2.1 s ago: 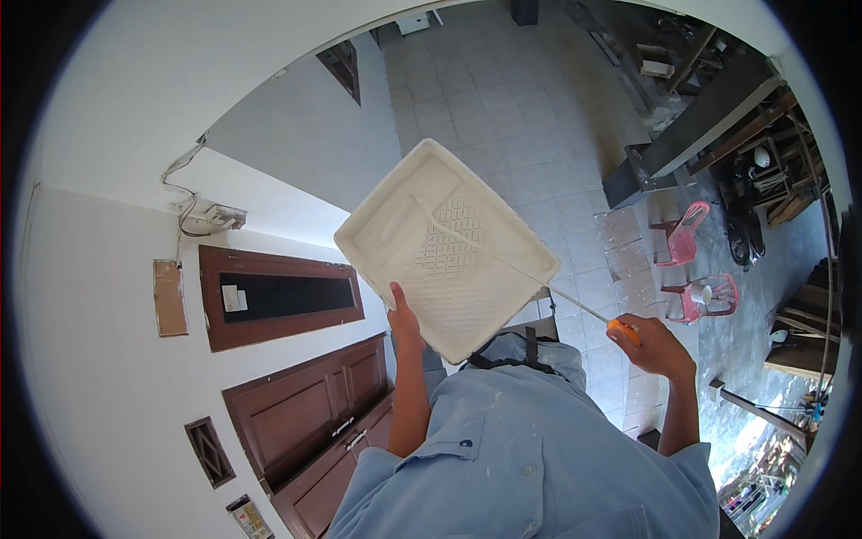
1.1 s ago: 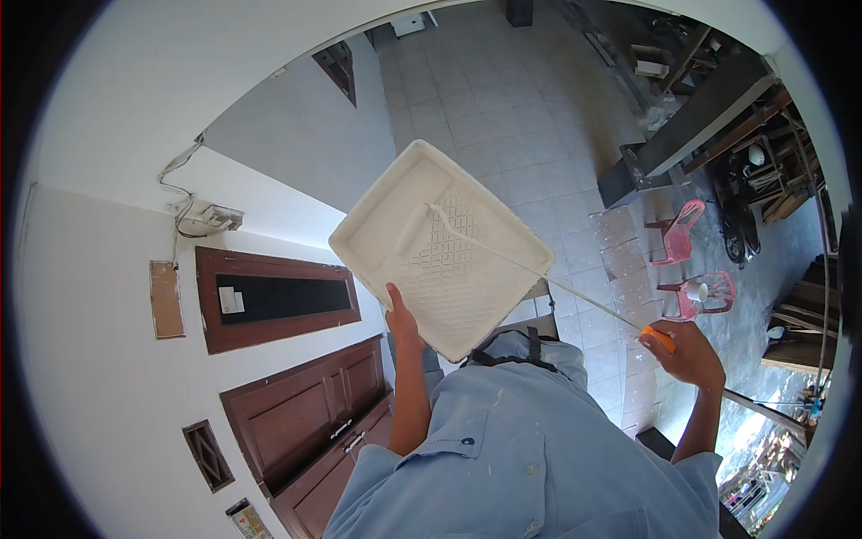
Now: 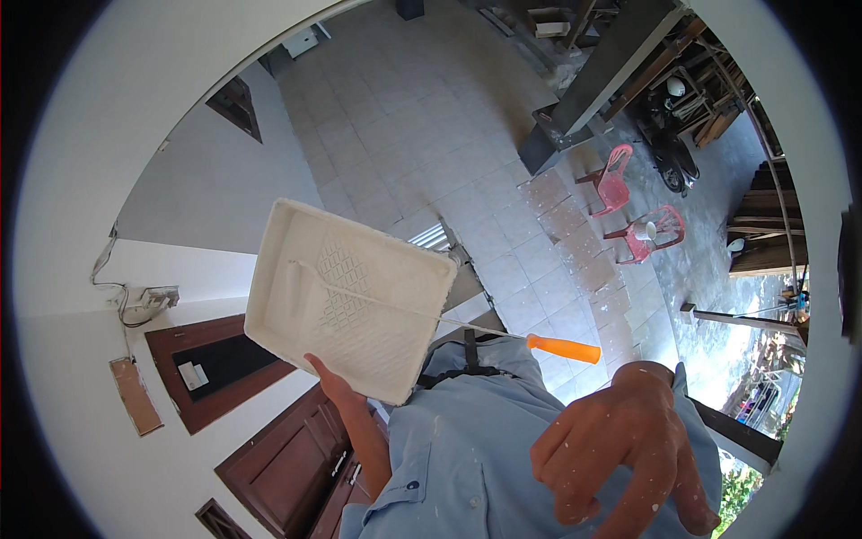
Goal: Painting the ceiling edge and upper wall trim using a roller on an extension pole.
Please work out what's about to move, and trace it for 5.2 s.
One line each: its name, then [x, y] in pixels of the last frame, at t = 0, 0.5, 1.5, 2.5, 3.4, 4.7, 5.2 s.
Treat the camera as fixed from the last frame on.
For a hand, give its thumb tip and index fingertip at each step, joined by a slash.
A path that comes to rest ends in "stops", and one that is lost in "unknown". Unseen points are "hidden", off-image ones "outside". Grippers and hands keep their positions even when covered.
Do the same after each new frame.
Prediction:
long paint roller with orange handle: [434, 317] [434, 317] hidden hidden hidden [430, 307] [423, 282]
right hand: [715, 528]/outside [730, 493]/outside [705, 516]/outside [713, 499]/outside [709, 496]/outside [554, 344]/[557, 327] [555, 320]/[555, 312]

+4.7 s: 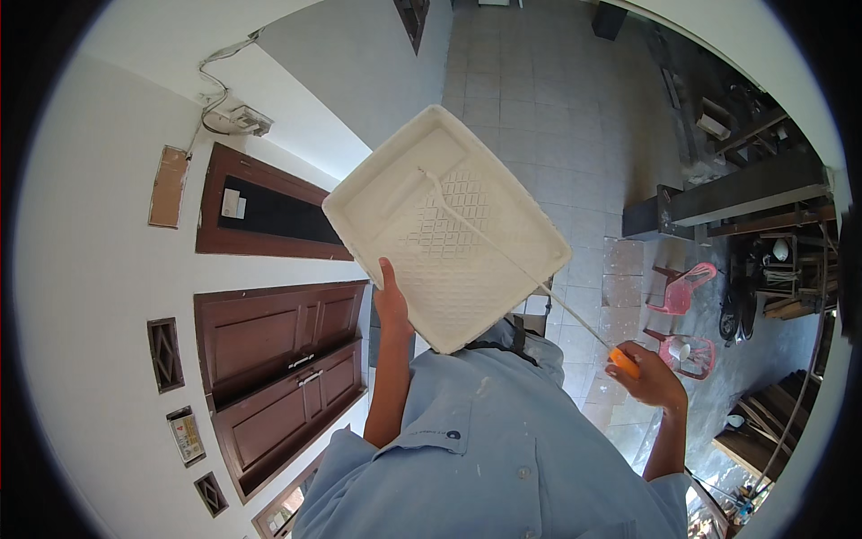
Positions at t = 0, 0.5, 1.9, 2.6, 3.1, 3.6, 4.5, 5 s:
white paint tray: [446, 229] [454, 224] [451, 214] [454, 213] [457, 214] [456, 216] [451, 213] [452, 209]
long paint roller with orange handle: [525, 274] [539, 248] [550, 239] [537, 251] [540, 254] [540, 258] [528, 245] [514, 250]
left hand: [383, 259]/[402, 263] [393, 251]/[405, 258] [393, 244]/[402, 253] stops
right hand: [606, 370]/[612, 359] [622, 350]/[622, 344] [629, 333]/[627, 332] [624, 342]/[624, 343] [630, 345]/[628, 344] [631, 343]/[631, 342] [627, 330]/[628, 328] [609, 340]/[612, 337]

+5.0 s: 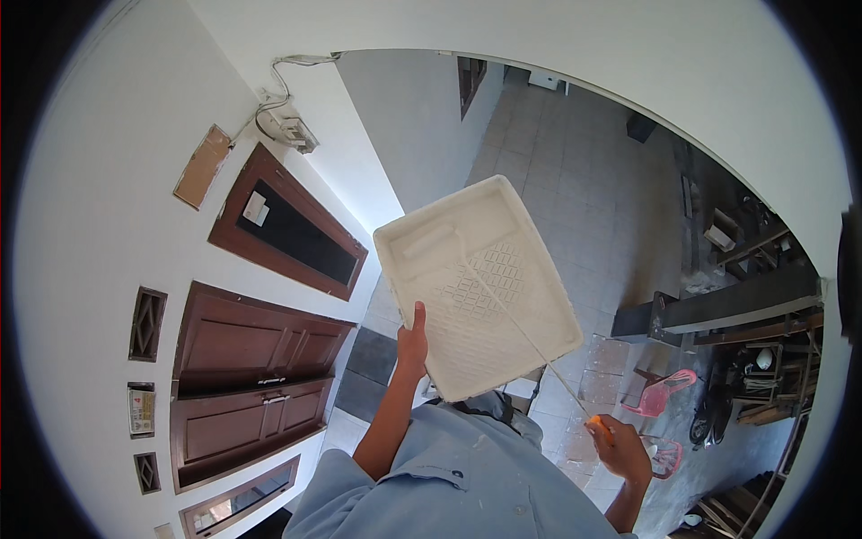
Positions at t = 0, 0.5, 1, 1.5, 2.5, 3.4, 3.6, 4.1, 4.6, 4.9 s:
white paint tray: [477, 287] [485, 281] [487, 283] [481, 284] [460, 274] stops
long paint roller with orange handle: [525, 337] [528, 343] [532, 339] [549, 333] [575, 352] [574, 368] [564, 362] [553, 355] stops
left hand: [419, 302]/[427, 312] [426, 298]/[437, 308] [429, 298]/[437, 306] [426, 298]/[433, 307] [407, 288]/[419, 290] stops
right hand: [593, 428]/[595, 426] [587, 432]/[592, 426] [591, 430]/[593, 429] [603, 431]/[606, 428] [635, 449]/[636, 448] [641, 454]/[645, 455] [627, 449]/[631, 450] [619, 447]/[625, 447] stops

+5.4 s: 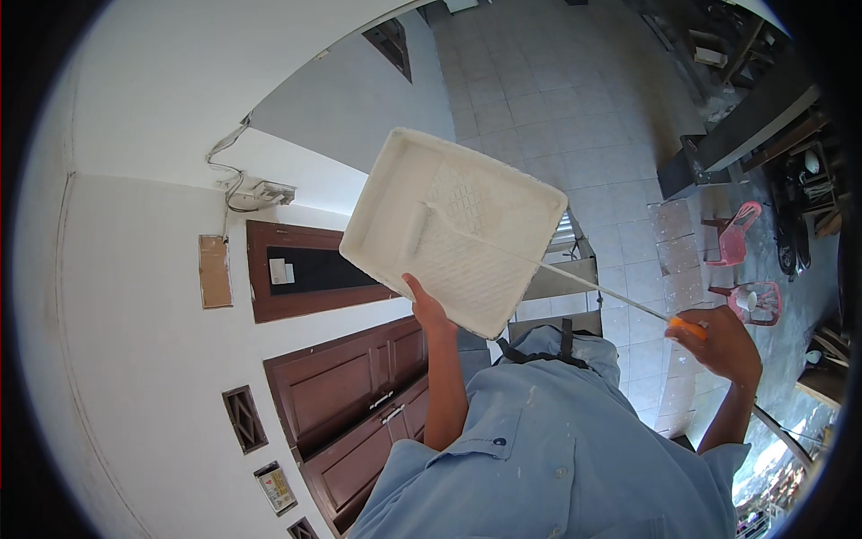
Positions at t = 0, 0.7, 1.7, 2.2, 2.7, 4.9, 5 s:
white paint tray: [454, 230] [456, 229] [446, 229] [438, 217] [455, 218] hidden [481, 220]
long paint roller with orange handle: [555, 269] [584, 268] [556, 258] [445, 113] hidden hidden hidden
left hand: [405, 275]/[425, 269] [407, 275]/[429, 267] [403, 276]/[425, 271] [394, 272]/[414, 266] [418, 255]/[436, 263] unknown
right hand: [677, 339]/[687, 330] [702, 335]/[710, 330] [683, 328]/[689, 322] [663, 285]/[655, 296] [762, 160]/[691, 163] unknown

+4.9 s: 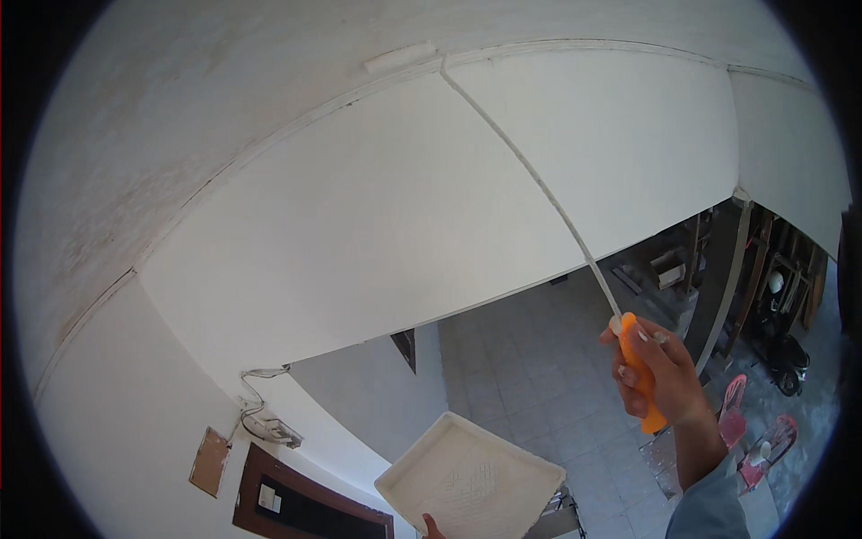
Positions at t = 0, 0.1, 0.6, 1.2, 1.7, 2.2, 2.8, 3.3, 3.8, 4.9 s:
long paint roller with orange handle: [559, 210] [553, 206] [618, 204] [636, 200] [601, 201] [608, 202] [614, 204] [639, 208] [623, 208] [616, 191]
right hand: [642, 322]/[609, 346] [632, 309]/[602, 333] [710, 378]/[673, 397] [723, 383]/[689, 400] [688, 332]/[658, 353] [689, 336]/[661, 354] [692, 333]/[661, 354] [710, 365]/[677, 386] [694, 342]/[665, 362] [688, 315]/[659, 338]

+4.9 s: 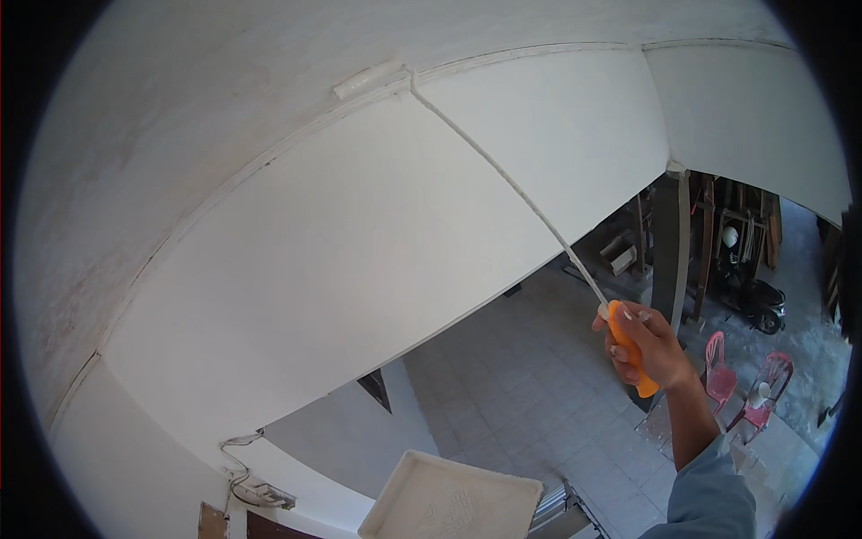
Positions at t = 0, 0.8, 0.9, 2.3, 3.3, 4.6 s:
long paint roller with orange handle: [528, 202] [557, 212] [562, 214] [589, 212] [549, 212] [508, 219]
right hand: [628, 304]/[604, 333] [647, 337]/[620, 363] [650, 339]/[622, 365] [673, 395]/[644, 416] [641, 361]/[617, 387] [606, 362]/[586, 389]

